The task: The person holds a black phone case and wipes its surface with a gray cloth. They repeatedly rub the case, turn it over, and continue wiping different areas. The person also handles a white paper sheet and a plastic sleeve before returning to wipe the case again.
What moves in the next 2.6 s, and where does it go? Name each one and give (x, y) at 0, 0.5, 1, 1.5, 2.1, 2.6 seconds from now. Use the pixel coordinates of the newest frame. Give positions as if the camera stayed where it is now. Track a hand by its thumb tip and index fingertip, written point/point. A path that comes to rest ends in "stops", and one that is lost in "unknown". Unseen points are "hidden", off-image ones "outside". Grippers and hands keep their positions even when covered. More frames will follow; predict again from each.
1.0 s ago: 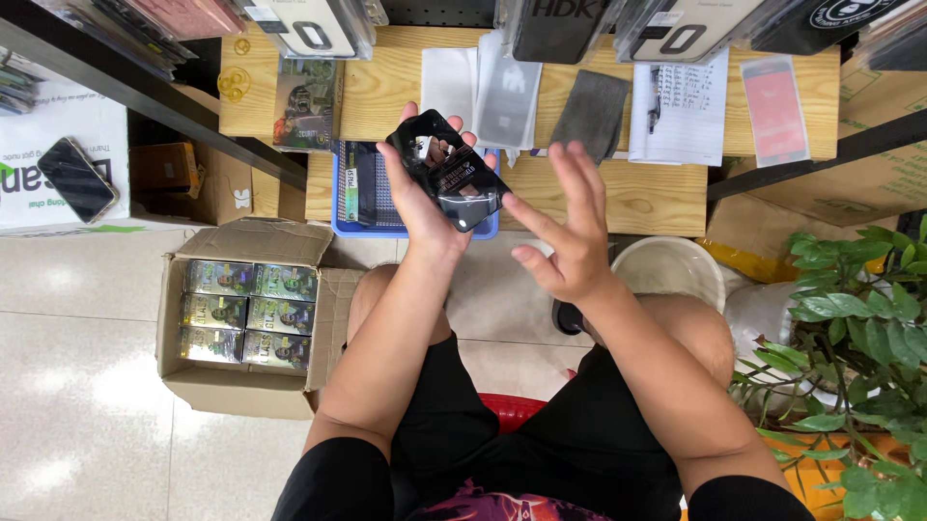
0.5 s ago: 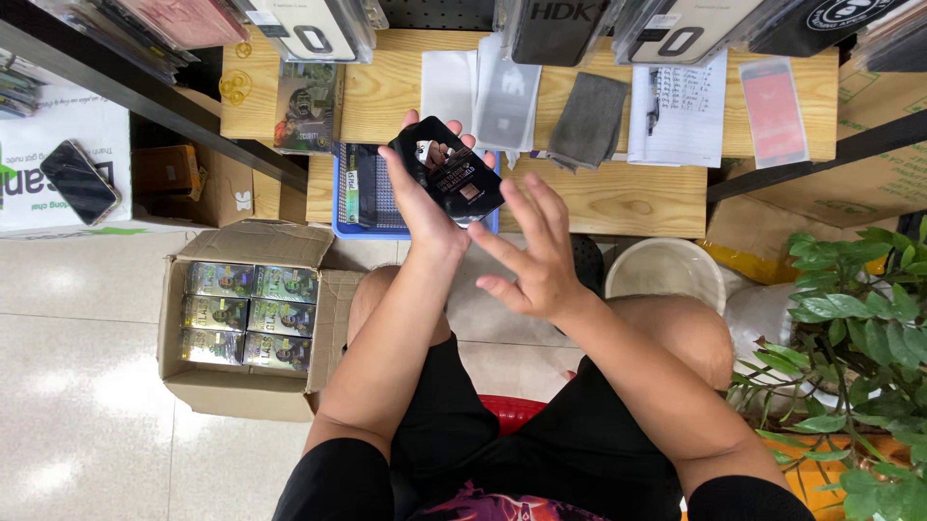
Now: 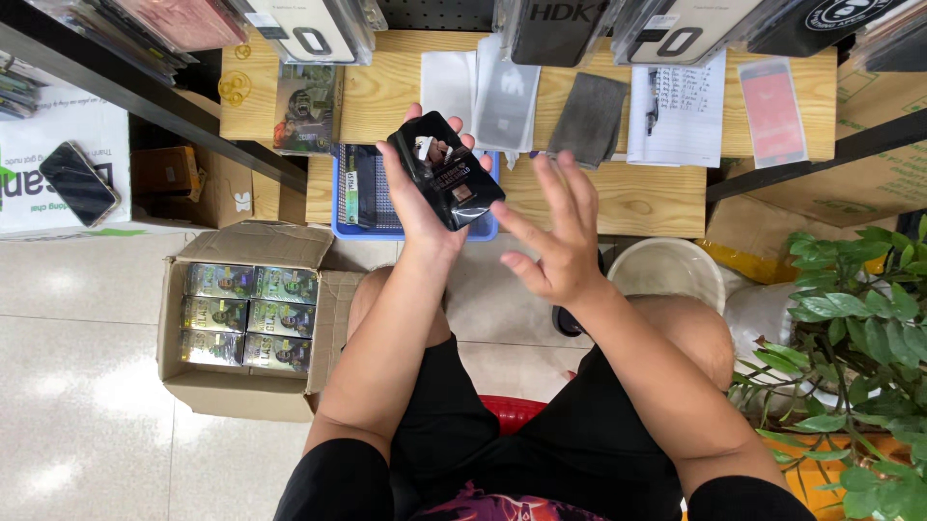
black phone case with printed picture: (445, 169) (473, 172) (503, 197) (541, 235) (504, 203) (536, 231)
left hand: (377, 141)/(420, 109) (427, 122)/(451, 101) (482, 145)/(501, 120) (558, 216)/(571, 161) (466, 139)/(522, 122) (548, 154)/(579, 167)
right hand: (511, 261)/(490, 209) (490, 298)/(469, 246) (518, 277)/(489, 222) (578, 225)/(561, 153) (496, 283)/(464, 234) (560, 223)/(541, 153)

